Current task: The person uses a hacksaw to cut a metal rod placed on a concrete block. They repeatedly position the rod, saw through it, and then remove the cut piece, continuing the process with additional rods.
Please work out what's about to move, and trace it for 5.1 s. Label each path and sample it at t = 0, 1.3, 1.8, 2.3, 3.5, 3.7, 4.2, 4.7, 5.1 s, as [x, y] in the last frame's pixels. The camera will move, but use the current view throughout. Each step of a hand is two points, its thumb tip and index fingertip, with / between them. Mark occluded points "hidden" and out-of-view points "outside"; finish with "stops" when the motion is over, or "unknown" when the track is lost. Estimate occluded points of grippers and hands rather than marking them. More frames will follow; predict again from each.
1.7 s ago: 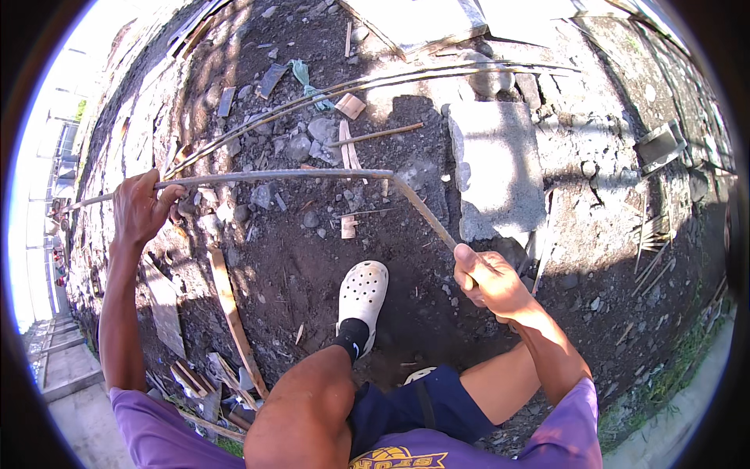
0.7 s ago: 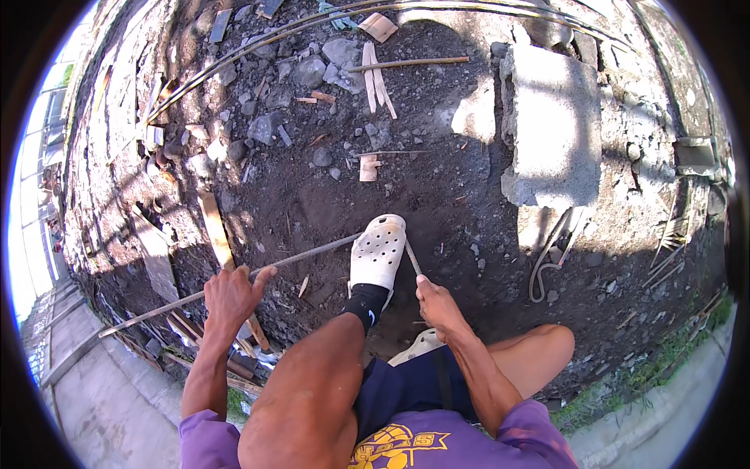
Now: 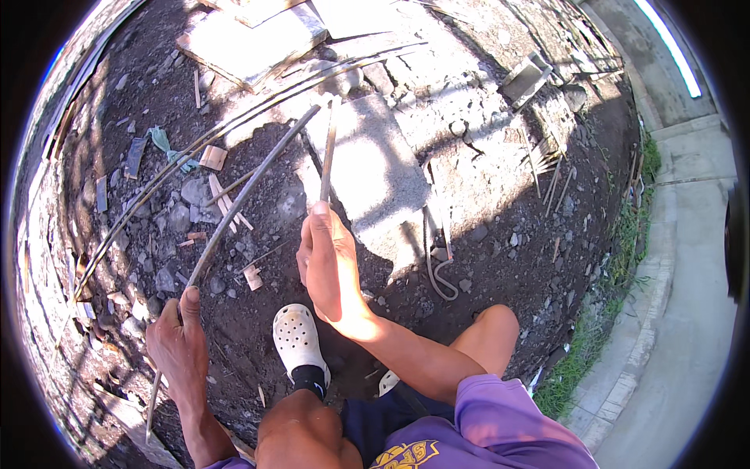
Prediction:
long gray metal rod: [213, 243] hidden [236, 232] [279, 198] [267, 193] stops
thin wooden measuring stick: [234, 185] [234, 185] [234, 185] [234, 185] [337, 135] [346, 137] stops
right hand: [320, 211]/[306, 244] [471, 175]/[453, 173] [328, 282]/[331, 286] [297, 269]/[301, 272] [346, 279]/[346, 280] [352, 285]/[351, 286] [356, 289]/[355, 288] [347, 294]/[347, 292] [345, 294]/[345, 293]

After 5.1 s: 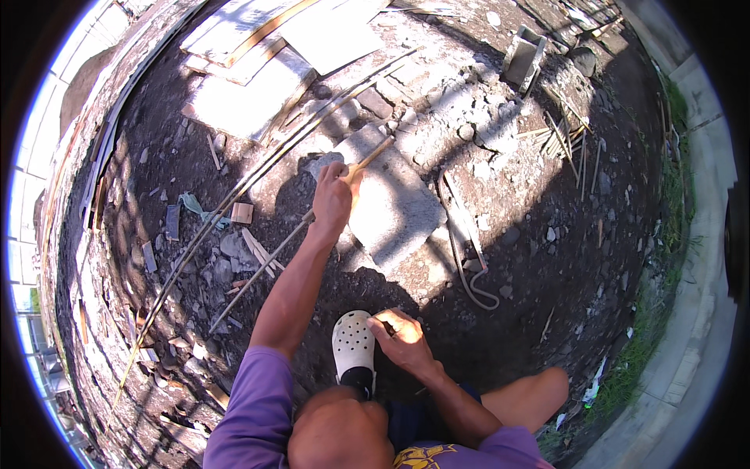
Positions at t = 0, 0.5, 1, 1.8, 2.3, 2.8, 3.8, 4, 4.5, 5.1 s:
hacksaw with bent metal frame: [463, 238] [463, 238] [463, 238] [471, 241] [442, 368] [311, 271] [313, 233] [310, 234] [310, 232] [315, 241]
left hand: [361, 176]/[353, 170] [364, 175]/[358, 169] [357, 170]/[352, 166] [373, 171]/[368, 166] stops
right hand: [372, 324]/[374, 321] [384, 323]/[385, 320] [378, 326]/[380, 321] [477, 301]/[483, 286] [493, 410]/[505, 404] [376, 335]/[386, 331] [354, 298]/[366, 294] [353, 299]/[363, 294] [354, 299]/[364, 294] [361, 309]/[372, 304]

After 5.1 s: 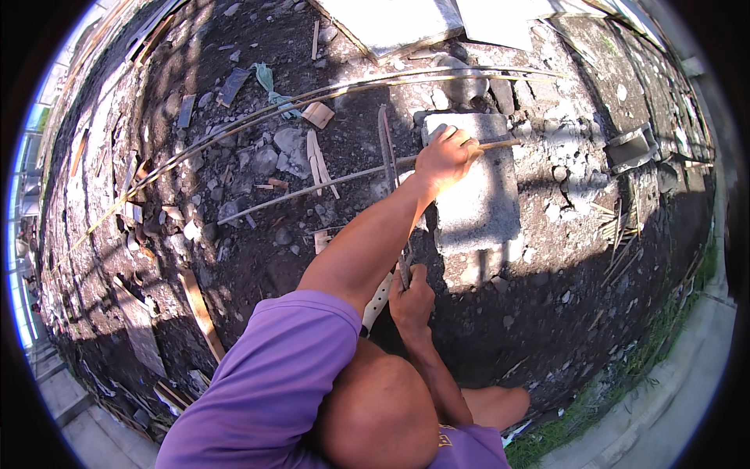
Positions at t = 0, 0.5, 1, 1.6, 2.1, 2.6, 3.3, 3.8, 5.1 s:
left hand: [480, 157]/[476, 149] [473, 153]/[475, 145] [469, 156]/[473, 143] [490, 152]/[482, 139] [491, 148]/[483, 138] [493, 153]/[486, 144] [494, 150]/[491, 137] [483, 146]/[479, 131] [486, 148]/[486, 136]

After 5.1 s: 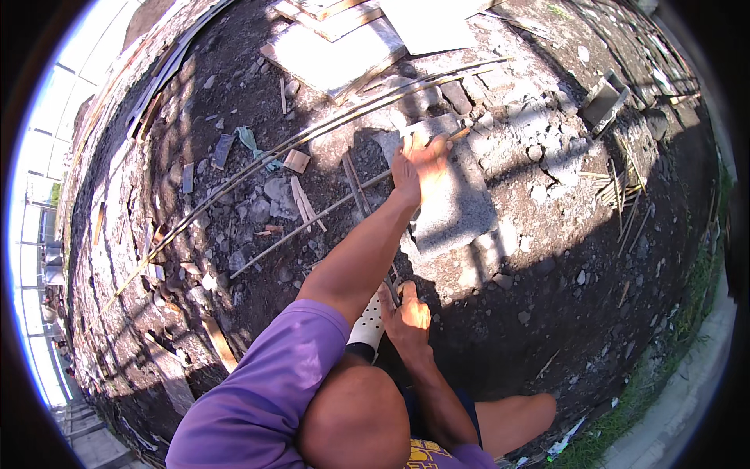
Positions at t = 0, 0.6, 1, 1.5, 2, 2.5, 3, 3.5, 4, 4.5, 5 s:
hacksaw with bent metal frame: [367, 212] [374, 217] [373, 218] [362, 205] [365, 214] [372, 218] [376, 221] [374, 224] [377, 224] [368, 209] [371, 214]
left hand: [444, 149]/[442, 139] [455, 160]/[454, 156] [456, 153]/[452, 151] [445, 148]/[440, 139] [447, 150]/[442, 141] [451, 156]/[451, 146] stops
right hand: [378, 289]/[399, 291] [390, 294]/[408, 296] [383, 293]/[402, 294] [375, 279]/[394, 285] [380, 287]/[398, 285] [388, 293]/[406, 299] [390, 299]/[409, 304] [393, 309]/[411, 315] [392, 295]/[408, 297] [382, 292]/[396, 288] [380, 290]/[395, 287]

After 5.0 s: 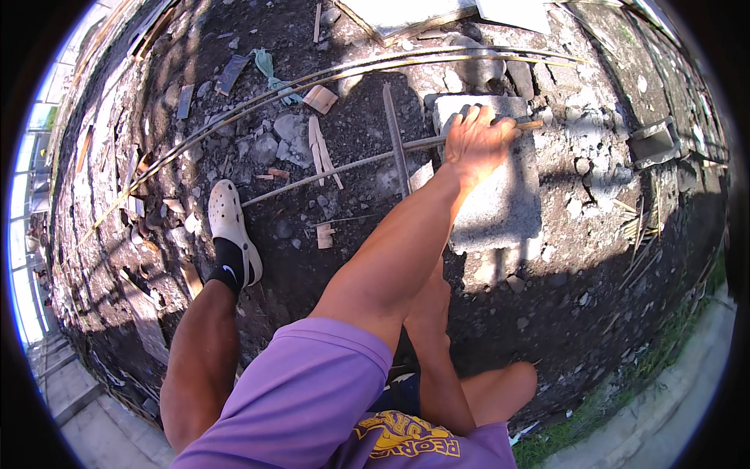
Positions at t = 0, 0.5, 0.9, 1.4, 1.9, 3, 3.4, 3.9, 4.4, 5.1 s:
thin wooden measuring stick: [473, 135] [472, 134] [473, 133] [463, 53] hidden [314, 133] [299, 136] [322, 122] stops
hacksaw with bent metal frame: [404, 183] [406, 195] [402, 193] [374, 307] [386, 326] [486, 250] [499, 241] [512, 246] [423, 174] [423, 173]
left hand: [517, 137]/[508, 133] [516, 137]/[508, 131] [513, 136]/[505, 133] [501, 46]/[496, 36] unknown
right hand: [398, 274]/[415, 273] [405, 286]/[422, 285] [400, 300]/[419, 305] [390, 362]/[403, 362] [407, 377]/[417, 373] [462, 352]/[456, 356] [472, 343]/[467, 351] [483, 346]/[468, 352] [434, 253]/[430, 274] [431, 257]/[433, 280]

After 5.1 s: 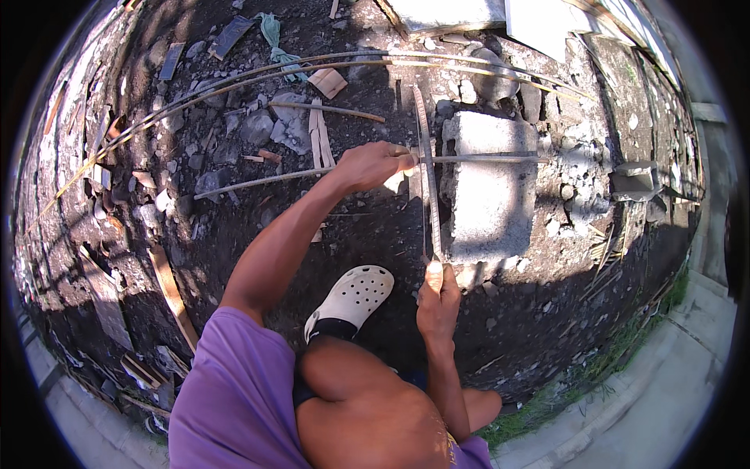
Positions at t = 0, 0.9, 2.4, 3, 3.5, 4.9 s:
hacksaw with bent metal frame: [430, 182] [421, 175] [428, 170] [431, 143] [431, 160] [424, 165]
left hand: [415, 159]/[404, 161] [411, 162]/[391, 174] [400, 159]/[393, 168] [402, 158]/[391, 178] [400, 157]/[385, 176] [395, 161]/[392, 165]
right hand: [430, 266]/[426, 286] [417, 258]/[420, 277] [428, 247]/[425, 278] [440, 229]/[436, 268] [432, 247]/[428, 279] [425, 248]/[423, 276]

